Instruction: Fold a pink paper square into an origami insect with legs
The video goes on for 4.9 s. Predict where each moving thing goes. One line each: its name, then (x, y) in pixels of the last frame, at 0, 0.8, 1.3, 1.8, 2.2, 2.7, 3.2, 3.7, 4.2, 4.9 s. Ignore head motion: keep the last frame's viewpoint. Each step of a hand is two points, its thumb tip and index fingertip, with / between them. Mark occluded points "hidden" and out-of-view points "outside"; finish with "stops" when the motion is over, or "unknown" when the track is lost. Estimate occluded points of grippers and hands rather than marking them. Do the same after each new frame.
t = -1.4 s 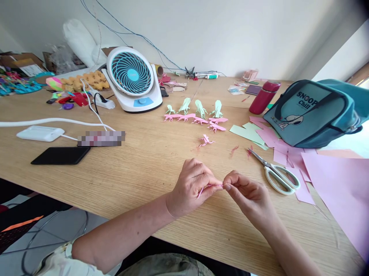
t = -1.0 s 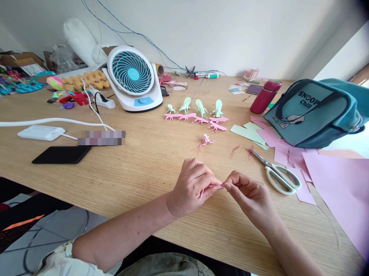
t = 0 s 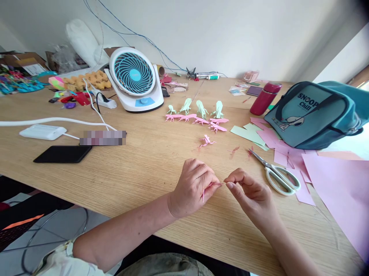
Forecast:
pink origami paper insect: (212, 186) (220, 186) (210, 181) (210, 183) (215, 182) (215, 179) (219, 180) stops
left hand: (222, 183)/(217, 186) (220, 184)/(219, 188) (222, 179)/(217, 183) (228, 183)/(223, 186) (226, 180)/(221, 171) (223, 178)/(218, 182) (225, 184)/(223, 179) stops
right hand: (227, 183)/(227, 187) (227, 185)/(227, 192) (218, 184)/(216, 183) (210, 186)/(214, 193) (217, 183)/(217, 187) (222, 183)/(223, 182) (230, 179)/(230, 184) (224, 179)/(223, 177) (225, 178)/(223, 179) (222, 178)/(222, 178)

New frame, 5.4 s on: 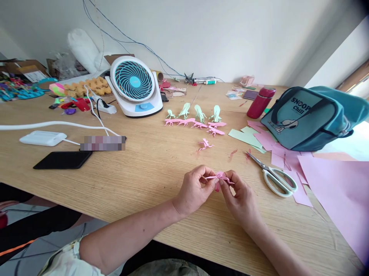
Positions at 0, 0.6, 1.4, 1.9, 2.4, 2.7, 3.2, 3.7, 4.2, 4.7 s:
pink origami paper insect: (219, 179) (220, 176) (226, 187) (222, 181) (218, 181) (216, 182) (217, 182) (216, 188) stops
left hand: (222, 178)/(217, 182) (219, 175)/(214, 179) (230, 192)/(224, 182) (224, 180)/(215, 180) (222, 177)/(215, 180) (222, 180)/(219, 180) (223, 179)/(217, 182) (223, 180)/(217, 188) (223, 181)/(217, 189) (227, 185)/(218, 189)
right hand: (219, 179)/(218, 183) (220, 177)/(218, 182) (224, 186)/(223, 189) (235, 177)/(222, 177) (219, 180)/(218, 182) (216, 182)/(217, 187) (216, 184)/(219, 191) (225, 180)/(221, 172) (223, 181)/(223, 179) (222, 184)/(221, 186)

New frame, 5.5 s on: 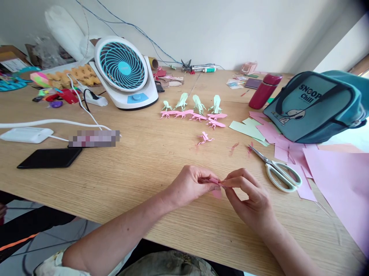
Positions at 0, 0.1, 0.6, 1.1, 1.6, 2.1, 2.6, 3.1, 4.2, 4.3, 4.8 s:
left hand: (225, 188)/(224, 189) (225, 187)/(224, 188) (227, 184)/(222, 187) (221, 182)/(224, 183) (222, 185)/(224, 185) (224, 187)/(221, 188) (227, 191)/(224, 192) (226, 191)/(224, 191) (225, 188)/(221, 190) stops
right hand: (227, 187)/(220, 187) (227, 187)/(221, 186) (228, 187)/(220, 185) (225, 182)/(226, 186) (223, 181)/(225, 189) (223, 184)/(224, 191) (226, 186)/(226, 194) (224, 191)/(227, 190) (224, 187)/(226, 184) stops

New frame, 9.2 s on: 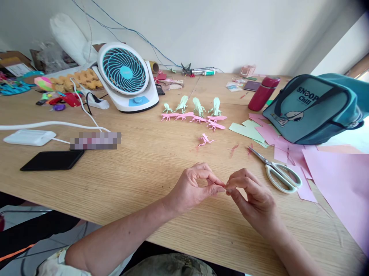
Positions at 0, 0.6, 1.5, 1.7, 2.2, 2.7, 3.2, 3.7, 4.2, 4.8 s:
pink origami paper insect: (218, 185) (217, 187) (221, 187) (219, 187) (219, 187) (209, 181) (209, 180) (210, 186) (219, 179) (221, 175)
left hand: (228, 190)/(225, 189) (224, 187)/(221, 190) (220, 185)/(217, 189) (220, 185)/(216, 189) (221, 185)/(214, 190) (220, 180)/(212, 186) (223, 182)/(221, 184) (225, 183)/(220, 186) (223, 176)/(215, 176) (226, 176)/(221, 178)
right hand: (229, 189)/(226, 192) (230, 187)/(227, 190) (226, 187)/(227, 191) (224, 190)/(224, 192) (225, 188)/(224, 194) (223, 187)/(221, 188) (212, 189)/(217, 199) (211, 190)/(218, 201) (219, 182)/(221, 192) (222, 180)/(221, 182)

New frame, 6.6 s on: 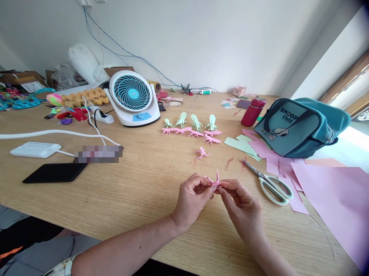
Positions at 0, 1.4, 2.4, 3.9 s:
pink origami paper insect: (215, 183) (228, 183) (224, 186) (223, 188)
left hand: (220, 186)/(215, 191) (225, 188)/(226, 182) (222, 183)/(220, 186) (222, 186)/(225, 186)
right hand: (219, 190)/(217, 187) (228, 186)/(225, 185) (226, 188)/(222, 187) (223, 191)/(220, 191)

